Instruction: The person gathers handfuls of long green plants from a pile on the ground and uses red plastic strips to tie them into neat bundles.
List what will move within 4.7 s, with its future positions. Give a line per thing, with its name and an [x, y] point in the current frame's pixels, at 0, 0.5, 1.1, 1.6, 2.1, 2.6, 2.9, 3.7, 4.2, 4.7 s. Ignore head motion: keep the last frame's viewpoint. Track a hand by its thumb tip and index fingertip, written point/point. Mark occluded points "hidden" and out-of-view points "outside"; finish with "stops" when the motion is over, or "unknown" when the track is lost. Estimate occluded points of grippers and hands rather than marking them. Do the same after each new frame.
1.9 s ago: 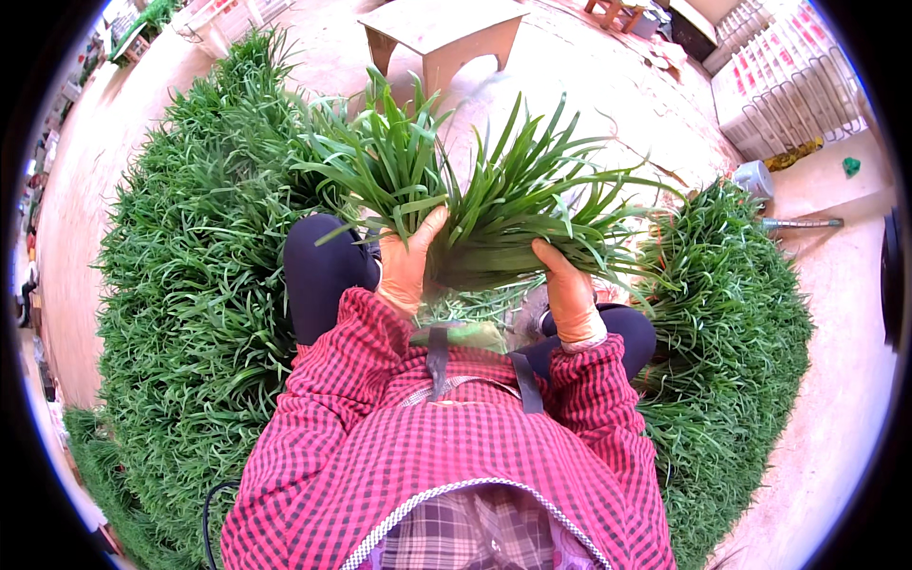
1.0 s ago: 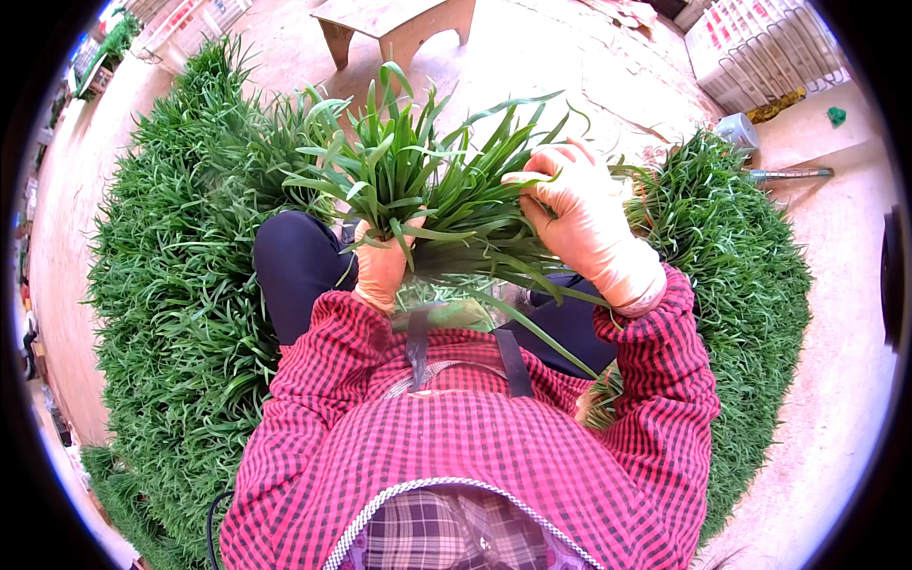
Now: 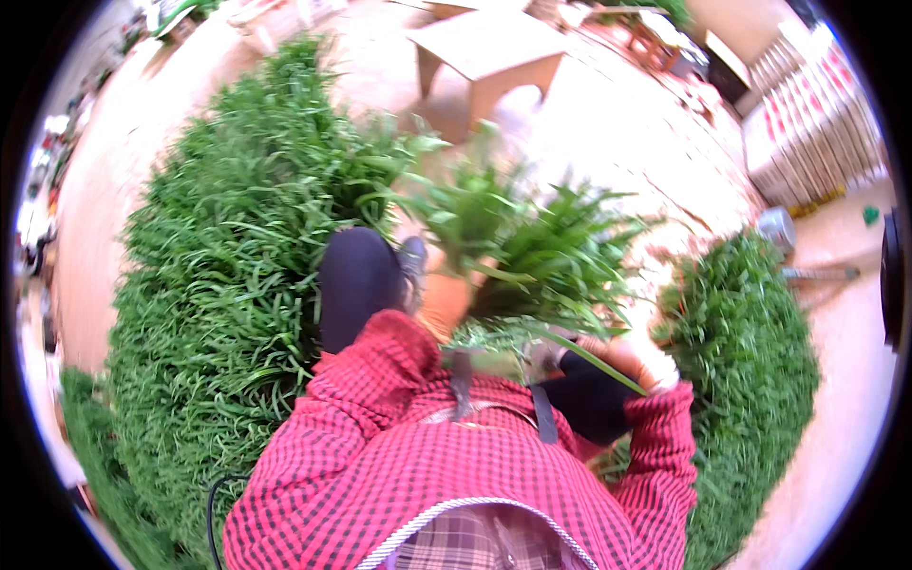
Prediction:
tied bundle of long green chives: [520, 249] [541, 221] [321, 65] [304, 99] [338, 73] hidden hidden hidden hidden hidden
chive bundle with long red tie: hidden hidden hidden hidden hidden [637, 477] [637, 477] [734, 371] [633, 157] [454, 209]
left hand: [494, 264]/[483, 240] [512, 221]/[510, 207] [319, 58]/[317, 67] [271, 110]/[271, 123] [292, 70]/[289, 73] [498, 199]/[504, 198] [503, 274]/[502, 275] [549, 285]/[547, 276] [614, 257]/[600, 198] [437, 201]/[469, 197]
right hand: [595, 337]/[599, 296] [574, 260]/[581, 237] [581, 274]/[579, 269] [572, 272]/[570, 268] [572, 271]/[579, 253] [603, 395]/[609, 393] [588, 454]/[596, 460] [730, 387]/[744, 391] [694, 194]/[697, 157] [584, 256]/[576, 242]

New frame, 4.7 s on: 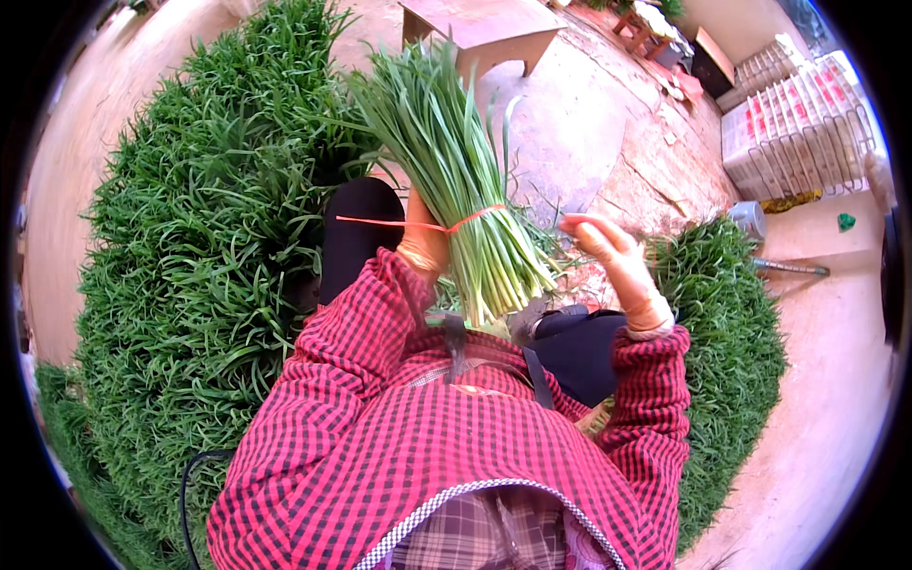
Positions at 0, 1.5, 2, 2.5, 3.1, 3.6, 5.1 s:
chive bundle with long red tie: [449, 178] [433, 156] [375, 147] hidden hidden [386, 153] hidden
left hand: [427, 169]/[461, 166] [402, 141]/[434, 130] [345, 137]/[368, 115] unknown
right hand: [580, 231]/[570, 217] [513, 313]/[516, 312] [560, 307]/[566, 298] [492, 283]/[499, 278] [535, 292]/[541, 277] [515, 249]/[524, 249] [504, 336]/[507, 332]

